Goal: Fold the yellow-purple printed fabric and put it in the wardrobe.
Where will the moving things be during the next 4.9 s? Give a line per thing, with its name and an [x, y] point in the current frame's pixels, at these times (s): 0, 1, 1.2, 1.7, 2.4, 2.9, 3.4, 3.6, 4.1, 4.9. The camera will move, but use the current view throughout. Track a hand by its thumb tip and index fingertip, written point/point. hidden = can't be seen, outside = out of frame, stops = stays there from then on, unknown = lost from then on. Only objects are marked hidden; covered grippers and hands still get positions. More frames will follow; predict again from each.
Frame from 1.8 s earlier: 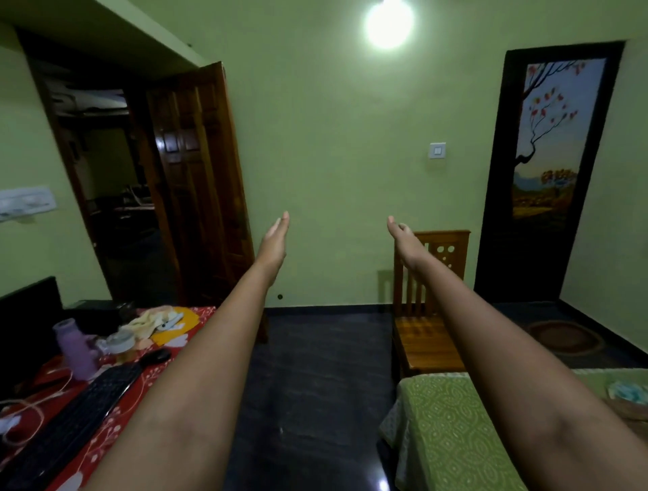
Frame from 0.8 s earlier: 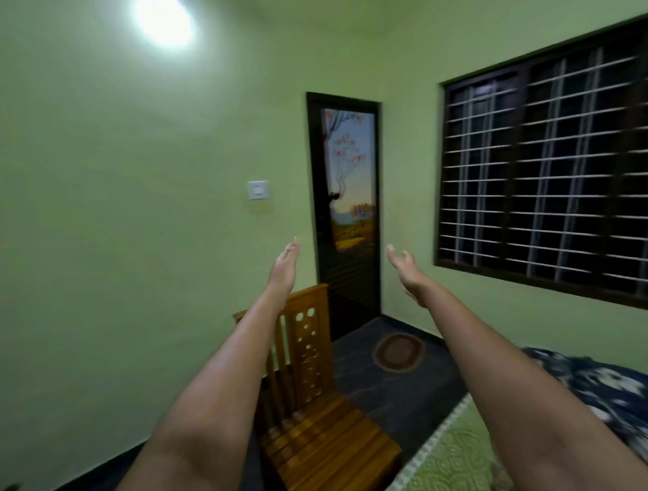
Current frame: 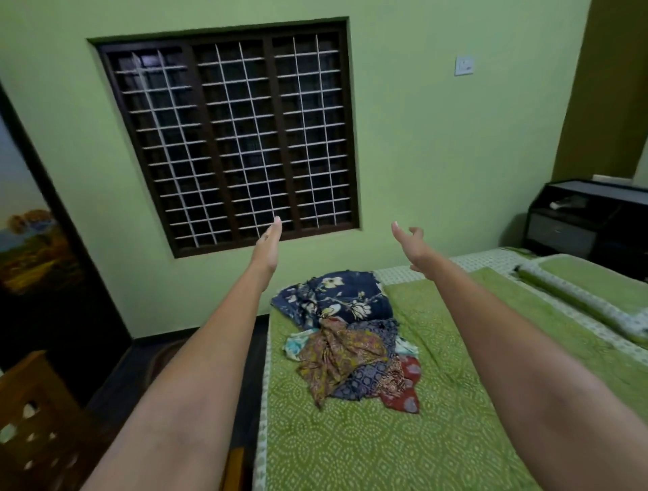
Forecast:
yellow-purple floral printed fabric: [336, 356] [336, 356] [342, 345] [345, 349] [363, 307] [340, 309] [360, 293] [359, 300] [381, 306] [357, 302]
left hand: [281, 219]/[279, 223] [342, 367]/[337, 369] [350, 368]/[347, 359] [346, 384]/[347, 380] [315, 266]/[305, 266] [291, 244]/[294, 251] [317, 282]/[330, 296] [296, 263]/[292, 274] [343, 214]/[366, 238] [330, 218]/[356, 233]
right hand: [393, 223]/[411, 230] [389, 354]/[393, 359] [382, 353]/[382, 352] [378, 366]/[374, 365] [357, 257]/[364, 265] [351, 209]/[339, 224] [366, 191]/[348, 202] [378, 216]/[370, 221] [345, 242]/[349, 248] [375, 292]/[372, 317]

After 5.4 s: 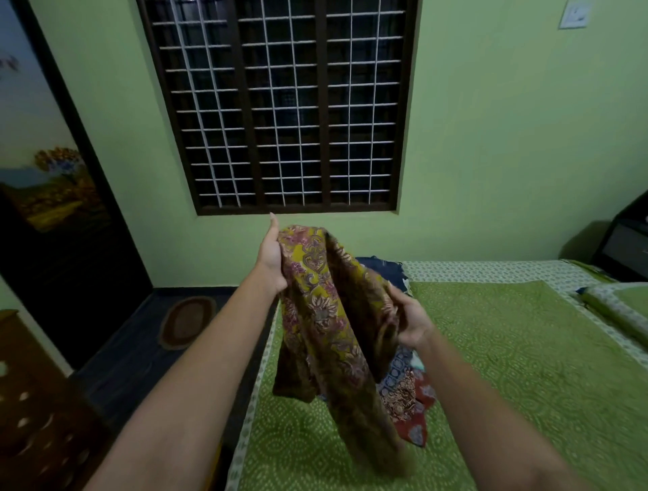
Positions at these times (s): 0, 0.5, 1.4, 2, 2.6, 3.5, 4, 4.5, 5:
yellow-purple floral printed fabric: [336, 329] [334, 341] [351, 345] [354, 325] [376, 235] [367, 281] [335, 274] [514, 373] outside
left hand: [276, 219]/[309, 239] [227, 259]/[235, 270] [246, 276]/[249, 274] [241, 230]/[235, 230] [280, 77]/[296, 84] [372, 142]/[377, 144] [314, 177]/[318, 180] [443, 216]/[439, 219] outside
right hand: [386, 282]/[367, 294] [416, 236]/[414, 243] [432, 259]/[432, 262] [462, 222]/[469, 221] [490, 101]/[492, 97] [384, 155]/[386, 128] [418, 274]/[414, 261] [647, 263]/[647, 259] outside

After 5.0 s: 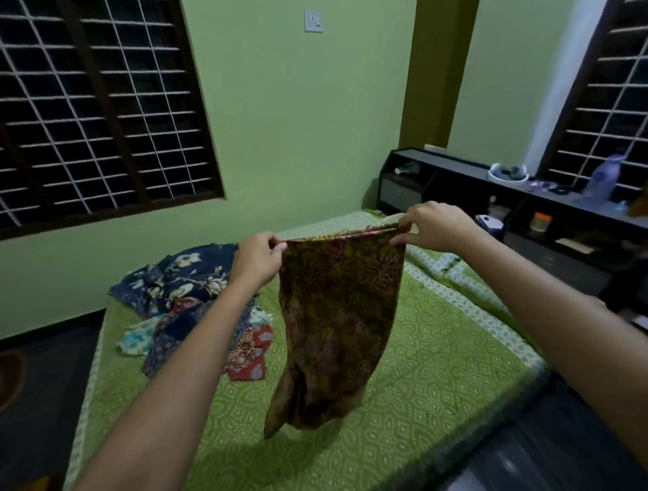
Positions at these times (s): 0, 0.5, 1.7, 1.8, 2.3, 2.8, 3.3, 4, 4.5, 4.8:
yellow-purple floral printed fabric: [334, 319] [364, 306] [344, 326] [345, 330] [355, 387] [358, 388] [358, 388] [358, 388] [368, 382] [371, 375]
left hand: [285, 241]/[282, 248] [328, 222]/[326, 220] [340, 365]/[343, 365] [340, 377]/[342, 373] [374, 421]/[372, 424] [361, 351]/[347, 342] [343, 311]/[332, 305] [330, 358]/[327, 368] [292, 328]/[294, 327] [272, 345]/[276, 344]
right hand: [391, 238]/[401, 231] [403, 209]/[401, 203] [390, 363]/[385, 361] [396, 376]/[390, 371] [388, 397]/[388, 407] [372, 348]/[377, 338] [370, 306]/[377, 300] [379, 371]/[380, 369] [344, 353]/[349, 349] [316, 369]/[320, 360]

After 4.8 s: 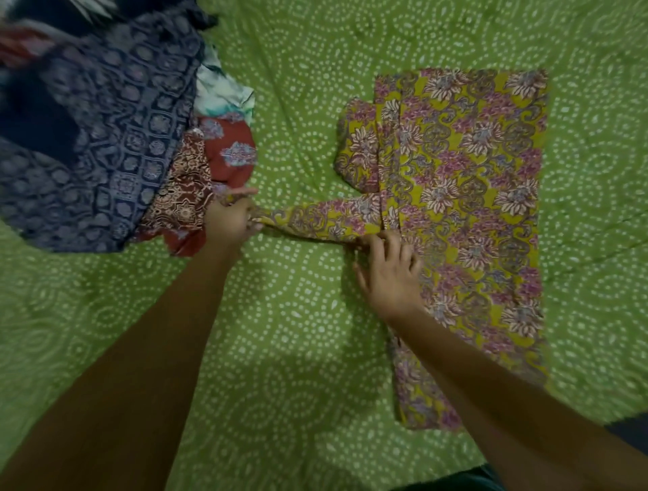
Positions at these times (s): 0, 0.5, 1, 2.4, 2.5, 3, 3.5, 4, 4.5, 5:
yellow-purple floral printed fabric: [461, 243] [470, 240] [469, 237] [466, 237] [466, 237] [471, 224] [464, 239] [463, 244] [469, 234] [465, 241]
left hand: [248, 195]/[258, 192] [272, 196]/[256, 205] [255, 201]/[245, 206] [263, 271]/[249, 235] [260, 279]/[246, 238] [246, 202]/[246, 197] [272, 152]/[265, 164] [284, 193]/[288, 177] [267, 278]/[259, 241] [244, 251]/[250, 269]
right hand: [354, 263]/[366, 237] [345, 257]/[346, 225] [334, 258]/[337, 229] [333, 275]/[318, 254] [320, 288]/[312, 264] [344, 157]/[354, 136] [263, 303]/[256, 246] [292, 224]/[276, 230] [360, 163]/[332, 156] [307, 227]/[301, 221]

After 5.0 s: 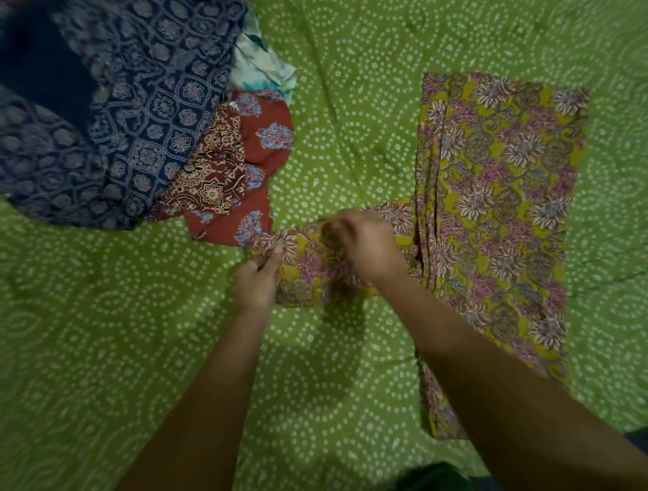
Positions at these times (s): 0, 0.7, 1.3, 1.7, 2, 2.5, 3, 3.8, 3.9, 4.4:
yellow-purple floral printed fabric: [486, 251] [473, 267] [472, 267] [492, 256] [492, 254] [536, 261] [484, 255] [497, 210] [503, 186] [505, 191]
left hand: [278, 242]/[279, 262] [276, 247]/[257, 273] [276, 246]/[255, 274] [300, 261]/[283, 259] [306, 276]/[280, 252] [542, 256]/[514, 227] [470, 265]/[441, 224] [439, 273]/[443, 282] [434, 236]/[456, 256] [452, 262]/[454, 266]
right hand: [349, 222]/[340, 216] [389, 219]/[391, 203] [395, 211]/[405, 198] [433, 226]/[470, 210] [324, 261]/[344, 229] [597, 280]/[560, 282] [544, 311]/[550, 321] [549, 282]/[552, 293] [555, 243]/[555, 257] [562, 276]/[565, 288]

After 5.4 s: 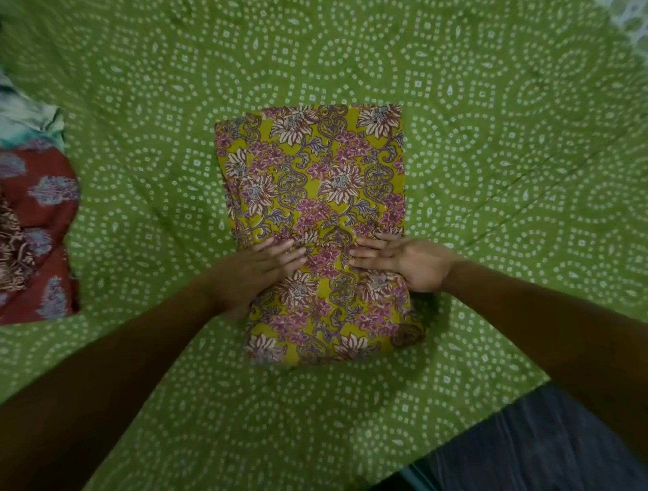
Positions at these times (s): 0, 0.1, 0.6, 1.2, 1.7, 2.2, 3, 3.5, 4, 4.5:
yellow-purple floral printed fabric: [322, 233] [319, 214] [313, 176] [313, 166] [316, 170] [435, 233] hidden hidden hidden hidden
left hand: [277, 285]/[299, 254] [279, 246]/[285, 235] [264, 192]/[251, 209] [319, 152]/[290, 118] [264, 162]/[231, 178] [283, 142]/[278, 192] unknown
right hand: [396, 261]/[352, 253] [387, 239]/[361, 241] [379, 176]/[378, 200] [323, 151]/[335, 110] [373, 161]/[401, 163] outside/[606, 182] unknown

